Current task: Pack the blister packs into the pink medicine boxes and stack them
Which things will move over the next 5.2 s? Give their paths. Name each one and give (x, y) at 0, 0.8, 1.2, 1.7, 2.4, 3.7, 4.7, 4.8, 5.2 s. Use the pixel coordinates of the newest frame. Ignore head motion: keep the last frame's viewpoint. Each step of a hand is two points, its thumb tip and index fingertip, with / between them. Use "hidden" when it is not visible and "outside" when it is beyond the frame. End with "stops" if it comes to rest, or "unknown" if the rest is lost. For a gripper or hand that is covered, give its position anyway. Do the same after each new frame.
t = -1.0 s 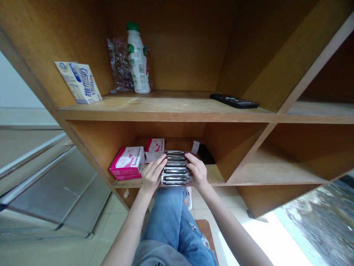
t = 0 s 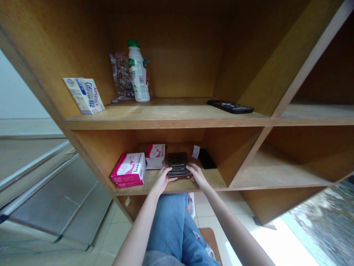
dark brown blister pack of vials: (178, 165) (170, 160) (173, 162) (174, 162) (174, 163) (181, 162) (182, 162) (184, 161) (186, 164)
folded white paper leaflet: (196, 151) (192, 167) (181, 178) (179, 169) (178, 168) (186, 169) (186, 167) (188, 167) (190, 171)
pink and white medicine box: (155, 154) (155, 154) (155, 154) (155, 154) (155, 154) (155, 154) (169, 158) (171, 157) (165, 152)
left hand: (171, 168)/(170, 167) (165, 165)/(165, 164) (170, 166)/(167, 165) (170, 168)/(169, 164) (169, 169)/(168, 162) (166, 161)/(163, 154) (168, 167)/(165, 159) (169, 166)/(164, 157) (166, 164)/(163, 160)
right hand: (188, 165)/(187, 162) (194, 167)/(194, 169) (184, 178)/(182, 177) (182, 169)/(190, 163) (181, 165)/(180, 165) (186, 164)/(183, 162) (188, 163)/(186, 160) (189, 163)/(186, 160) (192, 166)/(188, 164)

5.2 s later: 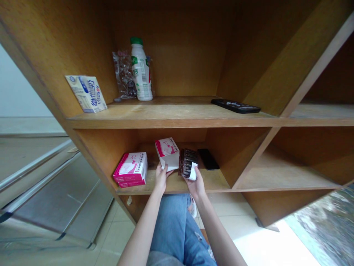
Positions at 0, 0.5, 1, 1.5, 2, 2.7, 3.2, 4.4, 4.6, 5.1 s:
dark brown blister pack of vials: (188, 164) (175, 175) (175, 174) (176, 170) (177, 166) (177, 166) (177, 165) (177, 172) stops
folded white paper leaflet: (193, 171) (185, 178) (184, 178) (182, 176) (182, 172) (183, 169) (183, 167) (182, 172) (182, 172) (182, 169)
pink and white medicine box: (167, 152) (170, 152) (172, 151) (173, 151) (175, 150) (178, 152) (176, 153) stops
right hand: (194, 167)/(190, 164) (182, 172)/(180, 168) (183, 172)/(181, 169) (184, 169)/(183, 169) (184, 166)/(185, 165) (185, 164)/(188, 161) (184, 161)/(186, 162) (181, 166)/(186, 162) (181, 167)/(185, 163) (182, 162)/(187, 161)

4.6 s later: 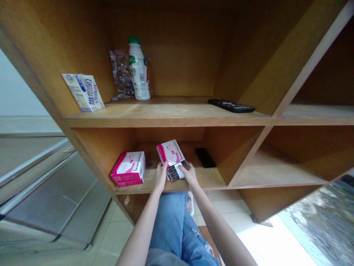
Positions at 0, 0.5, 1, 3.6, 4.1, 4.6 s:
folded white paper leaflet: (180, 171) (180, 167) (179, 165) (175, 166) stops
left hand: (167, 162)/(167, 162) (174, 165)/(168, 160) (171, 163)/(166, 160) (168, 161)/(157, 155) (165, 162)/(165, 158) (174, 171)/(165, 157)

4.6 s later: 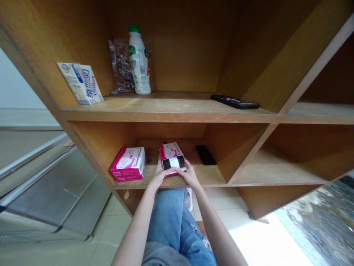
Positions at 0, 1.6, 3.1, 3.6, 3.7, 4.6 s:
right hand: (176, 168)/(179, 157) (181, 167)/(183, 158) (183, 166)/(183, 158) (180, 161)/(184, 159) stops

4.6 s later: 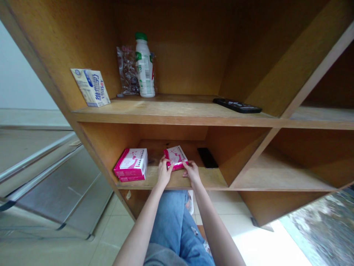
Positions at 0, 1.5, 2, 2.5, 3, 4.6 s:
pink and white medicine box: (176, 157) (175, 157) (174, 161) (137, 156) (130, 154) (131, 149)
left hand: (172, 163)/(171, 163) (176, 165)/(172, 158) (173, 168)/(171, 161) (136, 160)/(129, 148) (115, 181)/(110, 175) unknown
right hand: (183, 162)/(186, 163) (186, 160)/(186, 162) (186, 164)/(186, 168) (153, 168)/(152, 161) (152, 159)/(154, 157) (144, 151)/(147, 145)

